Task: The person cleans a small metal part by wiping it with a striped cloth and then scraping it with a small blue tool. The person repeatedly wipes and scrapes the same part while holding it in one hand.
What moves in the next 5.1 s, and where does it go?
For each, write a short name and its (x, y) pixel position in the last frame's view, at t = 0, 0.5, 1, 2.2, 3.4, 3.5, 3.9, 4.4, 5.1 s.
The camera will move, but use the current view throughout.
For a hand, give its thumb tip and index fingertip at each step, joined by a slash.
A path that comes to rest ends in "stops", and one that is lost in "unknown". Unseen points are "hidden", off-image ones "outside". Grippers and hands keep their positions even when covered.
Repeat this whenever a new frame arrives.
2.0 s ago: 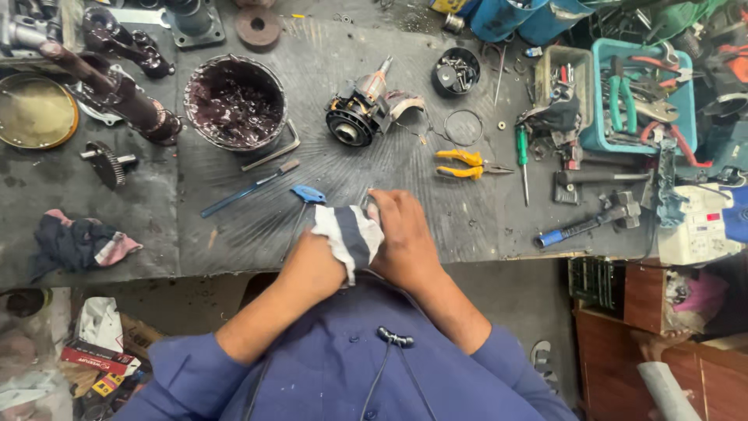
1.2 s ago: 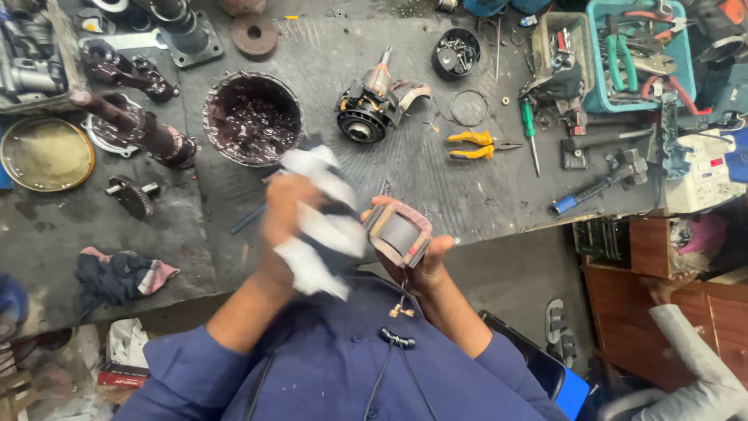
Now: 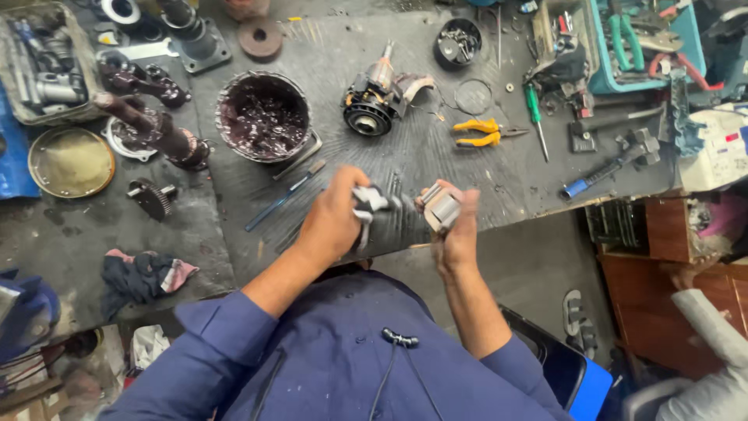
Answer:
black and white striped cloth: (369, 205) (365, 192) (387, 177) (410, 174) (422, 194) (452, 215) (435, 237) (399, 185) (410, 168)
clean metal stator half with pink coil: (441, 206) (462, 189) (506, 184) stops
left hand: (367, 200)/(370, 178) (375, 185)/(383, 186) (423, 188)/(420, 184) (417, 138)/(392, 146) (473, 254)/(470, 206) (464, 256)/(472, 204) (447, 214)/(426, 210) (391, 153)/(410, 157) (416, 159)/(405, 157)
right hand: (472, 191)/(437, 178) (442, 219)/(462, 155) (457, 195)/(477, 155) (501, 163)/(425, 182) (479, 189)/(411, 200) (478, 189)/(410, 208) (478, 204)/(419, 227) (527, 278)/(496, 203) (482, 268)/(464, 225)

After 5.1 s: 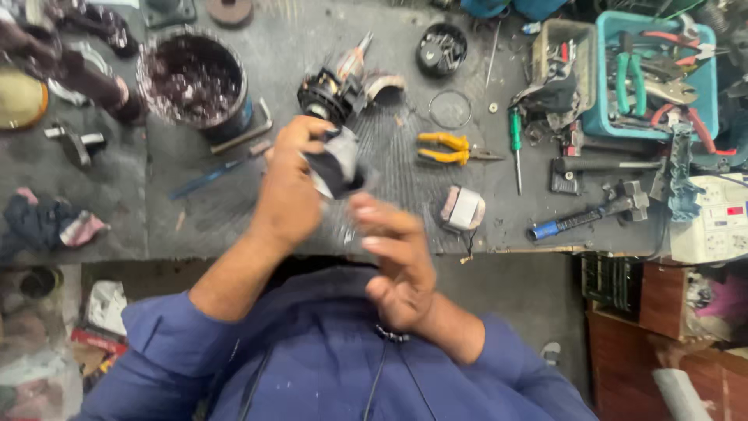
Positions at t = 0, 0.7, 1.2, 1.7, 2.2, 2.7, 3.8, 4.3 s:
black and white striped cloth: (334, 164) (393, 201) (359, 273) (250, 194) (322, 233) (310, 243) hidden (293, 238)
left hand: (343, 155)/(331, 151) (397, 184)/(407, 184) (362, 280)/(361, 237) (252, 192)/(281, 191) (288, 217)/(282, 185) (295, 232)/(299, 185) (370, 228)/(386, 229) (319, 183)/(313, 184)
right hand: (372, 289)/(363, 236) (430, 133)/(406, 149) (367, 232)/(310, 262) (285, 242)/(288, 195) (362, 186)/(317, 171) (362, 193)/(281, 146) (288, 253)/(266, 257) (449, 234)/(482, 181)

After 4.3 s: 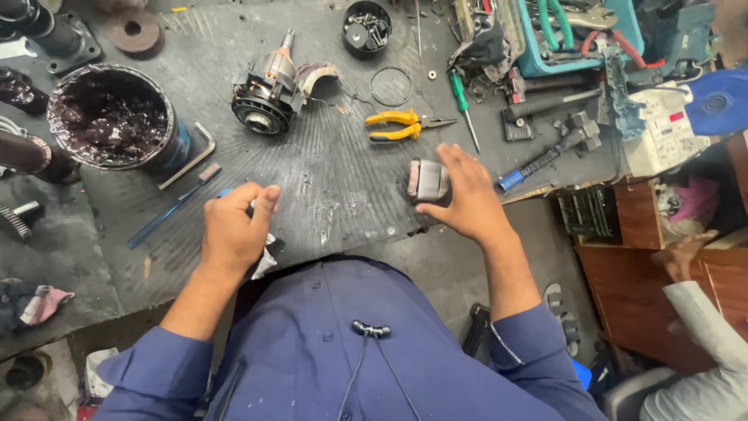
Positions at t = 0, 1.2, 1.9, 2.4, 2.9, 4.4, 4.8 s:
black and white striped cloth: (268, 253) (381, 239) (267, 235) (286, 223) (290, 223) (325, 225) (314, 234)
clean metal stator half with pink coil: (428, 180) (394, 249) (414, 233) (397, 248) (402, 248) (350, 232) (334, 223)
left hand: (278, 191)/(273, 194) (358, 261)/(364, 236) (249, 246)/(252, 236) (280, 232)/(273, 219) (286, 232)/(281, 220) (313, 219)/(328, 212) (321, 213)/(329, 209)
right hand: (422, 208)/(439, 148) (399, 273)/(336, 247) (451, 263)/(366, 225) (437, 286)/(349, 236) (449, 271)/(353, 239) (354, 255)/(341, 170) (342, 261)/(326, 184)

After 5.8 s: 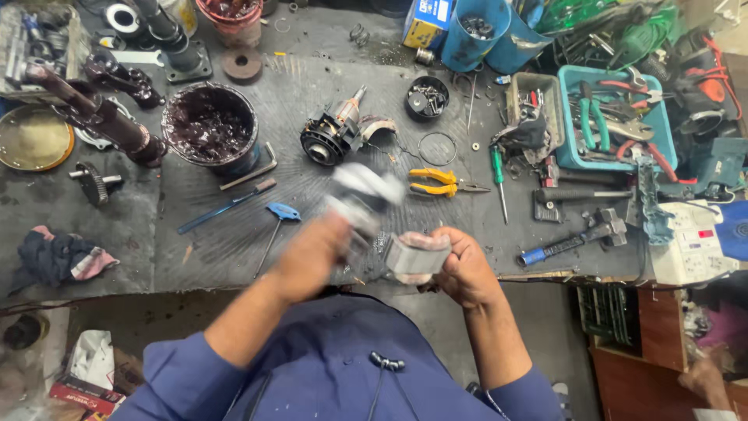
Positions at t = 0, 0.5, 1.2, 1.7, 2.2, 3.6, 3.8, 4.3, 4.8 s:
black and white striped cloth: (362, 205) (329, 217) (355, 222) (229, 205) (276, 271) (343, 234) (316, 197) (327, 225) (327, 225)
clean metal stator half with pink coil: (417, 257) (387, 250) (371, 223) (345, 272) (332, 285) (371, 251) (383, 249) (384, 228) (402, 216)
left hand: (339, 214)/(364, 213) (325, 212)/(331, 208) (300, 230)/(310, 213) (160, 180)/(190, 170) (202, 317)/(230, 273) (314, 226)/(340, 203) (287, 196)/(299, 175) (355, 185)/(362, 149) outside
right hand: (450, 261)/(429, 244) (424, 265)/(382, 225) (369, 246)/(362, 210) (360, 308)/(364, 249) (325, 316)/(341, 272) (388, 263)/(367, 255) (400, 261)/(381, 252) (400, 243)/(387, 222) (421, 234)/(406, 207)

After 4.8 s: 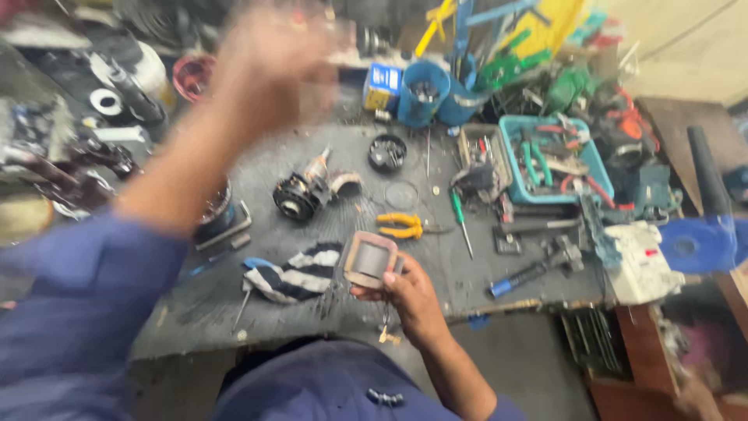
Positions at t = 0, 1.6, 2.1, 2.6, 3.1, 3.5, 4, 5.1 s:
blue toothbrush: (220, 256) (220, 256) (220, 256) (220, 256) (220, 256) (220, 256) (220, 256) (112, 283)
right hand: (388, 275)/(374, 251) (386, 291)/(379, 280) (375, 279)/(374, 267) (356, 266)/(356, 253) outside outside (379, 197)/(382, 186) (348, 196)/(336, 184)

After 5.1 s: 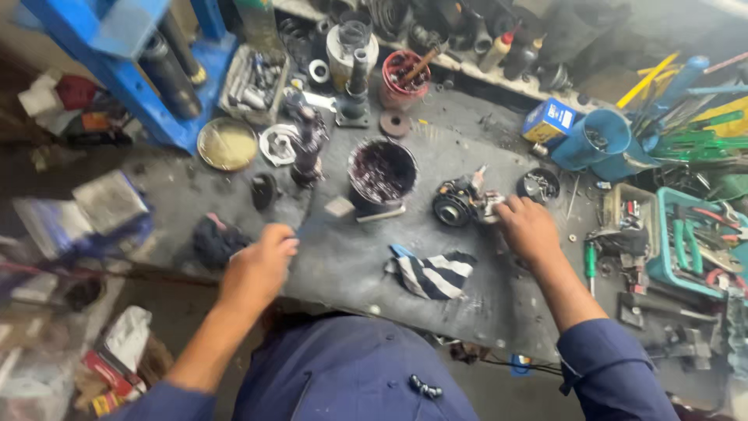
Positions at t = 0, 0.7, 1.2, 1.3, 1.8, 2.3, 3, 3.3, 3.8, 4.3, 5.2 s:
greasy metal stator half with wires: (493, 207) (459, 291) (382, 276) (378, 276) (377, 274) (367, 274) (374, 293) (390, 315) (411, 326) (430, 324) outside
blue toothbrush: (306, 230) (212, 153) (199, 147) (205, 139) (209, 160) (310, 268) (293, 245) (311, 245) (335, 239) (315, 235) (315, 235)
left hand: (296, 241)/(289, 229) (217, 179)/(203, 146) (207, 162)/(196, 125) (207, 168)/(197, 125) (207, 188)/(205, 157) (298, 266)/(304, 263) (281, 241)/(289, 233) (299, 243)/(306, 231) (324, 243)/(327, 227) (394, 272)/(401, 252) (678, 278)/(680, 238)
right hand: (498, 218)/(491, 203) (450, 293)/(461, 276) (376, 282)/(380, 266) (375, 279)/(379, 271) (381, 278)/(385, 271) (373, 268)/(372, 265) (379, 290)/(382, 276) (393, 309)/(402, 291) (413, 326)/(424, 308) (439, 318)/(441, 298) outside/(529, 411)

